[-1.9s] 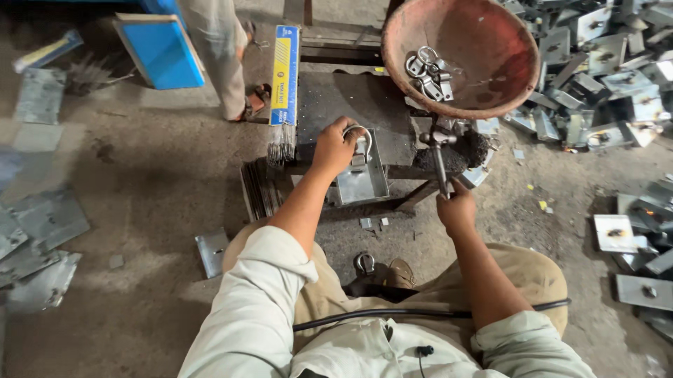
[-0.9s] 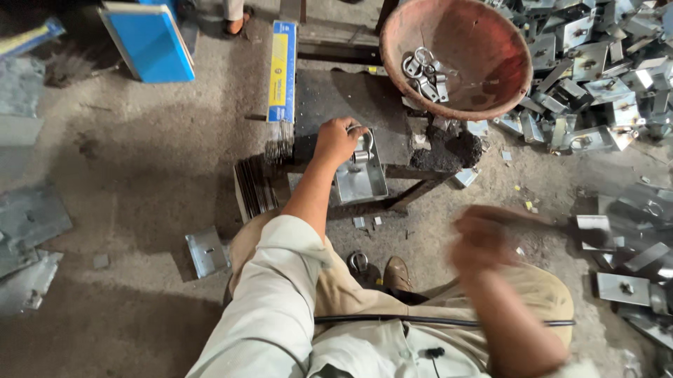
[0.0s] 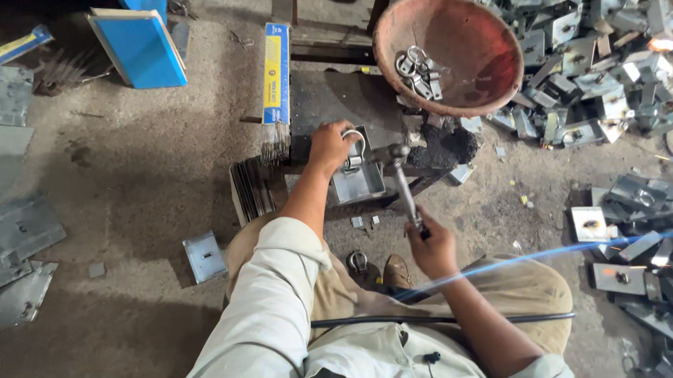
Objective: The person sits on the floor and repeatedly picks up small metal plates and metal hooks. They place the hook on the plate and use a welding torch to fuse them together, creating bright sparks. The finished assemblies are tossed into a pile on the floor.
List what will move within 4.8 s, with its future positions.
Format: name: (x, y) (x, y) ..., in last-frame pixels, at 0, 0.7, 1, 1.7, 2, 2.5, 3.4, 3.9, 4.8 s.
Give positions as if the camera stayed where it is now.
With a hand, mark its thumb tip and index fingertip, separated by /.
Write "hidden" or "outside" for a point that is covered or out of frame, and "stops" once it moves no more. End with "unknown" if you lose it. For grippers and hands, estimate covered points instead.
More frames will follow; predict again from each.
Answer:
metal-handled hammer: (403, 184) (462, 168) (465, 159) (488, 154) stops
welding electrode holder with cable: hidden hidden hidden hidden hidden hidden (431, 167) (419, 168) (417, 164)
slotted metal tray plate: (357, 174) (366, 139) (349, 132) (350, 136) (355, 131) stops
metal ring hook: (353, 150) (365, 138) (350, 130) (353, 127) (355, 125) (357, 123) (357, 123) (357, 123) hidden
left hand: (359, 137)/(352, 130) (351, 123)/(350, 123) (356, 180)/(354, 167) (348, 124)/(346, 118) (351, 126)/(349, 120) (357, 122)/(354, 116) (348, 118)/(346, 111) stops
right hand: (409, 225)/(417, 207) (454, 204)/(452, 186) (439, 191)/(439, 178) (440, 184)/(447, 171) (506, 203)/(513, 189) (536, 263)/(526, 259) (409, 176)/(430, 163) (399, 184)/(418, 167) (396, 183)/(411, 164)

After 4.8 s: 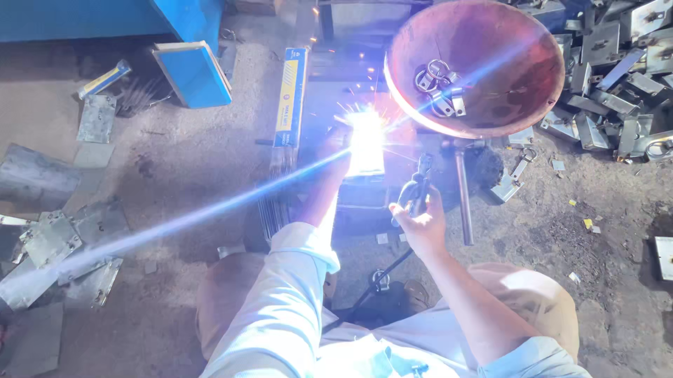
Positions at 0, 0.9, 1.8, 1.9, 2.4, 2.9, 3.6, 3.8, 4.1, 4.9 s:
welding electrode holder with cable: (417, 187) (417, 184) (443, 167) (449, 167) (485, 166) (456, 180) (422, 188) (422, 190) (423, 190) (428, 184)
slotted metal tray plate: (365, 149) hidden (349, 140) (346, 138) (347, 137) (357, 153) (355, 157) stops
metal ring hook: hidden hidden (348, 134) (345, 131) (345, 124) (355, 150) hidden hidden hidden hidden
left hand: (352, 135)/(350, 134) (347, 127)/(346, 124) (382, 170)/(331, 151) (374, 170)/(329, 151) (311, 169)/(369, 171) (325, 185)/(321, 134) (323, 188)/(318, 138) (324, 188)/(319, 139) (325, 189)/(319, 139) (336, 171)/(317, 137)
right hand: (394, 207)/(412, 187) (394, 193)/(416, 172) (422, 176)/(441, 162) (429, 175)/(447, 161) (461, 174)/(478, 166) (433, 185)/(457, 168) (412, 195)/(424, 179) (414, 193)/(424, 179) (414, 194)/(424, 179) (416, 184)/(429, 167)

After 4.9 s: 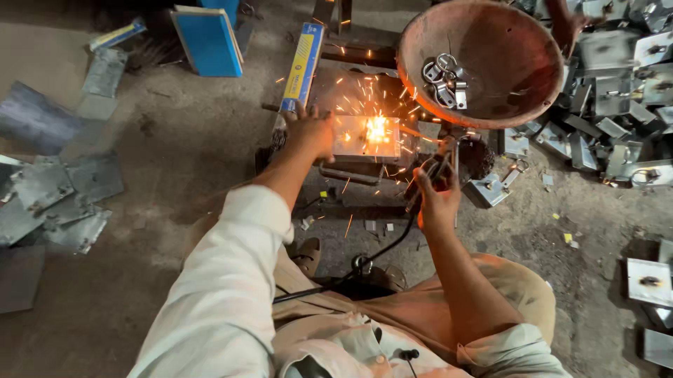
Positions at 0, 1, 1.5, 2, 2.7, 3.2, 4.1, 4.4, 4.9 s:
welding electrode holder with cable: (433, 173) (389, 192) (392, 189) (394, 190) (395, 191) (571, 219) (492, 348) (495, 333) (495, 333)
slotted metal tray plate: (366, 136) (366, 136) (366, 136) (366, 136) (366, 136) (348, 144) (359, 162) outside outside
left hand: (345, 151)/(331, 115) (367, 271)/(383, 252) (380, 270)/(401, 243) (367, 268)/(383, 249) (366, 266)/(375, 246) (333, 181)/(330, 156) (343, 169)/(380, 152) outside (452, 224)/(457, 205)
right hand: (422, 172)/(437, 158) (332, 206)/(335, 189) (328, 206)/(331, 187) (324, 204)/(329, 185) (329, 202)/(336, 184) (560, 211)/(519, 197) (542, 368)/outside outside outside

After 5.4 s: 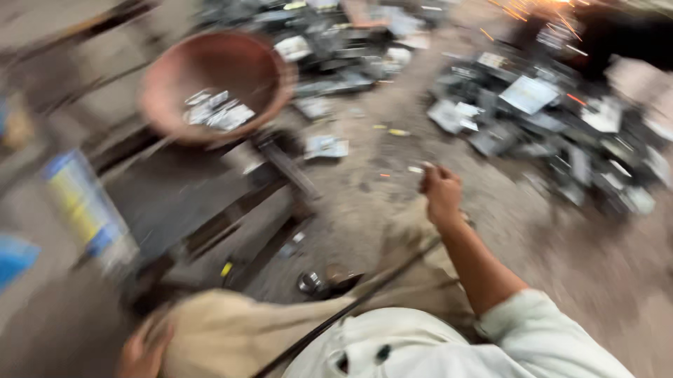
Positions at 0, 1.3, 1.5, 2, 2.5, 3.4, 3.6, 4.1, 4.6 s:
slotted metal tray plate: outside outside outside (58, 349) (200, 238) (218, 231) stops
metal ring hook: hidden hidden hidden hidden hidden hidden hidden (218, 103) (206, 186)
left hand: (212, 303)/(202, 298) (196, 351)/(197, 361) (173, 372)/outside (79, 370)/(87, 365) (198, 266)/(194, 253) (259, 120)/(241, 106) (242, 117)/(234, 98) (235, 118)/(224, 113) (192, 170)/(194, 169)
right hand: (428, 164)/(425, 177) (163, 347)/(160, 342) (162, 342)/(158, 339) (234, 279)/(233, 272) (285, 204)/(283, 204) (258, 224)/(255, 220) (268, 215)/(265, 212) (271, 214)/(272, 215) (295, 182)/(297, 162)

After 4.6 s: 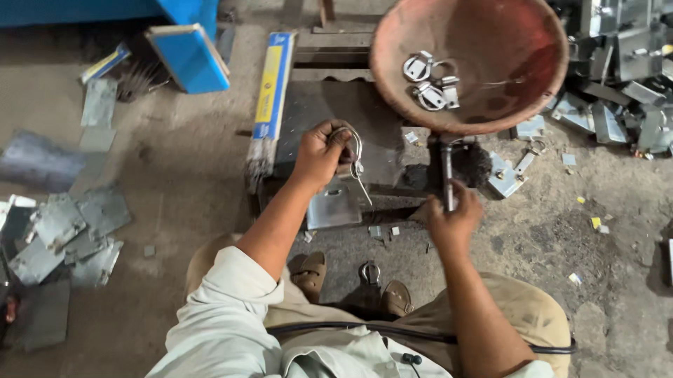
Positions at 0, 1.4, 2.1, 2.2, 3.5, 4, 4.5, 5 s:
metal-handled hammer: (447, 174) (363, 212) (375, 215) (371, 221) (457, 187) stops
welding electrode holder with cable: hidden hidden hidden hidden hidden hidden (645, 226) (436, 187)
slotted metal tray plate: (333, 202) (333, 202) (333, 202) (333, 202) (370, 145) (351, 137) stops
metal ring hook: (351, 155) (333, 164) (339, 164) (338, 164) (359, 135) (356, 136) stops
small dark metal pin: hidden hidden hidden hidden (357, 136) (329, 141) (346, 140) hidden
left hand: (350, 133)/(352, 133) (336, 152)/(335, 148) (332, 153)/(328, 143) (331, 153)/(327, 144) (360, 141)/(358, 134) (333, 144)/(326, 136) (347, 137)/(346, 133) (344, 128)/(340, 125)
right hand: (435, 200)/(452, 184) (381, 257)/(383, 242) (397, 248)/(403, 237) (388, 253)/(394, 235) (453, 225)/(462, 217) (536, 303)/(515, 307) outside/(645, 212) (402, 199)/(436, 172)

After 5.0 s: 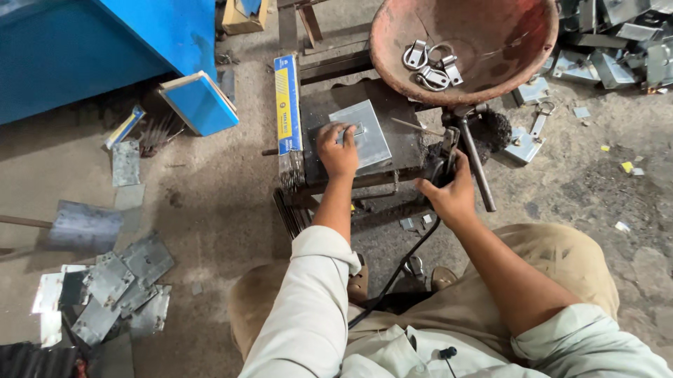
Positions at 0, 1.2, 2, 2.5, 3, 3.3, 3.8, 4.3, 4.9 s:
welding electrode holder with cable: (445, 160) (416, 163) (422, 158) (422, 160) (419, 155) (416, 157) (429, 150) (460, 147) (473, 149)
left hand: (352, 128)/(347, 126) (353, 135)/(351, 127) (348, 128)/(352, 125) (348, 128)/(320, 115) (348, 127)/(320, 115) (349, 126)/(321, 116) (345, 129)/(320, 117) (380, 160)/(331, 152) (320, 160)/(342, 149)
right hand: (418, 182)/(446, 150) (396, 183)/(413, 156) (400, 176)/(430, 149) (398, 177)/(420, 150) (401, 174)/(416, 151) (397, 177)/(412, 157) (407, 164)/(432, 138) (433, 162)/(471, 129) (446, 170)/(488, 136)

